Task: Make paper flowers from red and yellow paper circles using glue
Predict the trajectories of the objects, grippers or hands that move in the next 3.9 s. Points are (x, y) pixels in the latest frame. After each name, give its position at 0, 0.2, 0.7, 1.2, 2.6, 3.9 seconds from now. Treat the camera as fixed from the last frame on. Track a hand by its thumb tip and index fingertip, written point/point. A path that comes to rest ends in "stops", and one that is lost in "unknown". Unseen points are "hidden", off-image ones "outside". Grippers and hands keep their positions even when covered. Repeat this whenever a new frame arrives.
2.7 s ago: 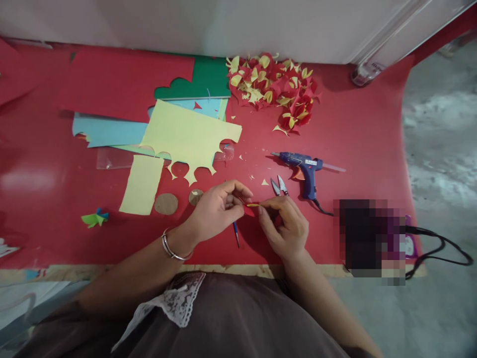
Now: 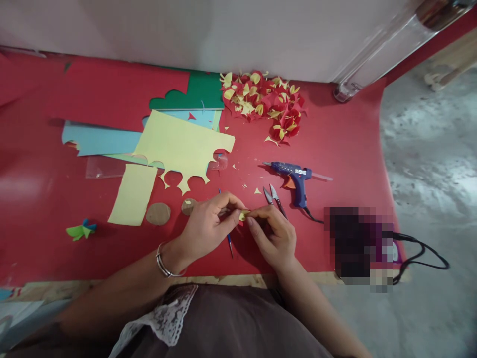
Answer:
red and yellow paper flower piece: (243, 215) (244, 215) (245, 217) (247, 215) (235, 196) (235, 195)
blue hot glue gun: (294, 175) (294, 175) (294, 175) (294, 175) (294, 175) (278, 185)
left hand: (240, 210)/(242, 211) (241, 208)/(244, 209) (243, 212)/(251, 196) (248, 218)/(236, 198) (233, 199)/(235, 192) (230, 197)/(235, 189)
right hand: (249, 217)/(246, 220) (250, 216)/(248, 219) (251, 216)/(249, 220) (251, 215)/(251, 219) (288, 187)/(305, 185) (276, 202)/(288, 197)

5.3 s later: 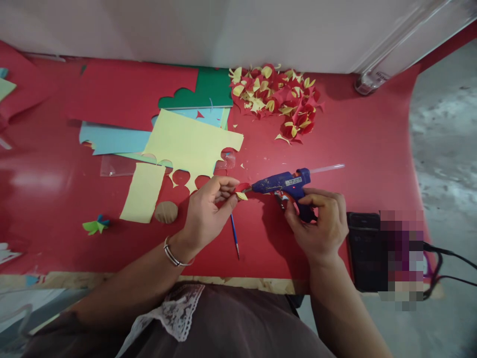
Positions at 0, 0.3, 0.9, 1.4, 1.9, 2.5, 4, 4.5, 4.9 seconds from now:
red and yellow paper flower piece: (241, 192) (241, 192) (240, 194) (243, 198) (243, 202) (248, 209) (254, 213) (257, 212) (257, 206)
blue hot glue gun: (289, 185) (289, 185) (290, 185) (291, 185) (309, 174) stops
left hand: (236, 196)/(238, 185) (237, 195)/(238, 188) (242, 195)/(234, 192) (245, 198)/(235, 194) (247, 202)/(234, 196) (248, 213)/(241, 206) (249, 212)/(249, 213) (254, 214)/(252, 214) (253, 205)/(246, 200)
right hand: (288, 202)/(300, 202) (288, 202)/(299, 203) (288, 202)/(301, 201) (289, 200)/(302, 200) (304, 191)/(321, 191) (257, 215)/(260, 206) (258, 218)/(257, 221) (264, 215)/(262, 218) (266, 210)/(264, 214)

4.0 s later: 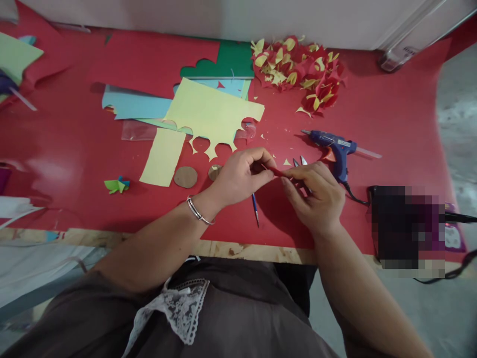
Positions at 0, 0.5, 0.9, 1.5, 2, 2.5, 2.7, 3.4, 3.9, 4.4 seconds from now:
red and yellow paper flower piece: (278, 173) (282, 171) (284, 163) (271, 152) (271, 152) (271, 156) (270, 157) (265, 158) (267, 159) (268, 162)
left hand: (272, 173)/(272, 172) (278, 173)/(277, 173) (281, 160)/(271, 159) (278, 151)/(262, 149) (274, 154)/(261, 149) (279, 164)/(266, 156) (278, 164)/(267, 157) (262, 157)/(258, 151) (258, 155)/(258, 139) (254, 145)/(249, 140)
right hand: (282, 178)/(281, 179) (289, 174)/(287, 179) (293, 167)/(291, 171) (276, 160)/(272, 156) (273, 161)/(274, 159) (279, 160)/(275, 161) (278, 159)/(274, 162) (277, 161)/(273, 165) stops

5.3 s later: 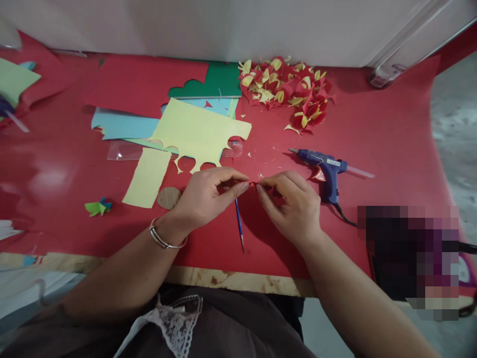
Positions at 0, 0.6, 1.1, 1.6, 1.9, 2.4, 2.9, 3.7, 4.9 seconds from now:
red and yellow paper flower piece: (252, 185) (250, 183) (246, 182) (243, 181) (247, 189) (247, 167) (249, 176) (246, 179) (245, 179)
blue hot glue gun: (326, 165) (326, 165) (326, 165) (326, 165) (323, 166) (309, 160) (296, 163) stops
left hand: (249, 184)/(249, 181) (244, 184)/(243, 186) (242, 180)/(243, 181) (242, 183)/(238, 186) (243, 184)/(238, 192) (244, 160)/(237, 168) (246, 168)/(239, 175) (245, 170)/(236, 177) (244, 170)/(235, 176)
right hand: (260, 186)/(258, 191) (263, 187)/(255, 189) (262, 187)/(255, 185) (314, 174)/(334, 178) (313, 176)/(334, 175) (308, 177)/(325, 173) (301, 180)/(314, 177) (301, 179)/(310, 182) (301, 178)/(310, 184)

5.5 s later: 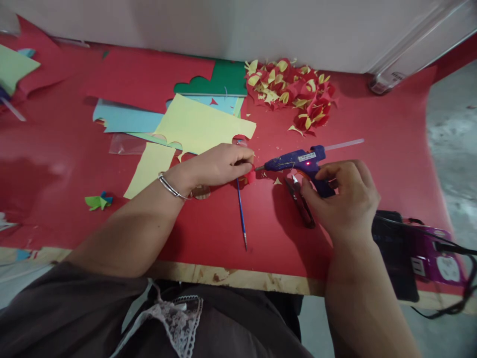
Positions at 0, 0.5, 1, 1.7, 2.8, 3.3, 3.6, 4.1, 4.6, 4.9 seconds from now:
red and yellow paper flower piece: (249, 176) (262, 173) (277, 163) (285, 173) (283, 172) (280, 171) (278, 171) (281, 172) stops
blue hot glue gun: (303, 162) (316, 156) (320, 158) (327, 161) stops
left hand: (250, 169)/(241, 174) (259, 169)/(255, 175) (270, 164)/(267, 165) (283, 175)/(277, 176) (292, 181)/(278, 172) (294, 181)/(277, 170) (282, 174)/(275, 167) (283, 176)/(279, 170) (286, 178)/(286, 176) (281, 171)/(280, 170)
right hand: (305, 179)/(316, 182) (315, 175)/(332, 176) unknown

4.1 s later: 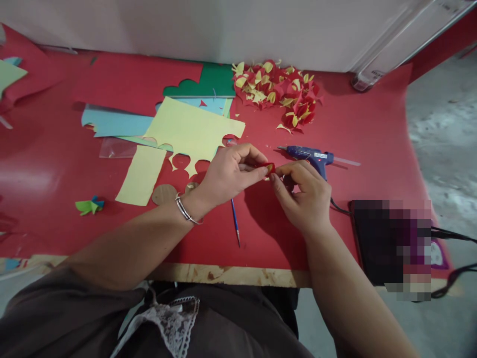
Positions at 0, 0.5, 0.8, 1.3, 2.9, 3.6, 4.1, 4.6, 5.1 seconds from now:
red and yellow paper flower piece: (269, 169) (274, 171) (271, 170) (238, 163) (205, 172) (205, 172) (205, 172) hidden hidden
thread snips: (288, 185) (288, 185) (288, 185) (288, 185) (288, 185) (288, 185) (290, 193) (290, 185) (278, 187)
small yellow paper strip: (142, 175) (142, 175) (142, 175) (142, 175) (142, 175) (140, 177) (129, 152) (237, 190) (233, 200)
left hand: (270, 172)/(266, 167) (273, 174)/(273, 172) (268, 168)/(268, 167) (241, 162)/(243, 160) (196, 124)/(210, 60) (151, 166)/(133, 158) (141, 139)/(137, 139) (252, 182)/(241, 177) (253, 180)/(249, 184)
right hand: (274, 175)/(274, 181) (275, 175)/(277, 182) (273, 175)/(275, 182) (291, 168)/(290, 178) (292, 167)/(284, 182) (280, 178)/(279, 185) (287, 198)/(291, 196) (295, 198)/(294, 202) (282, 197)/(281, 196)

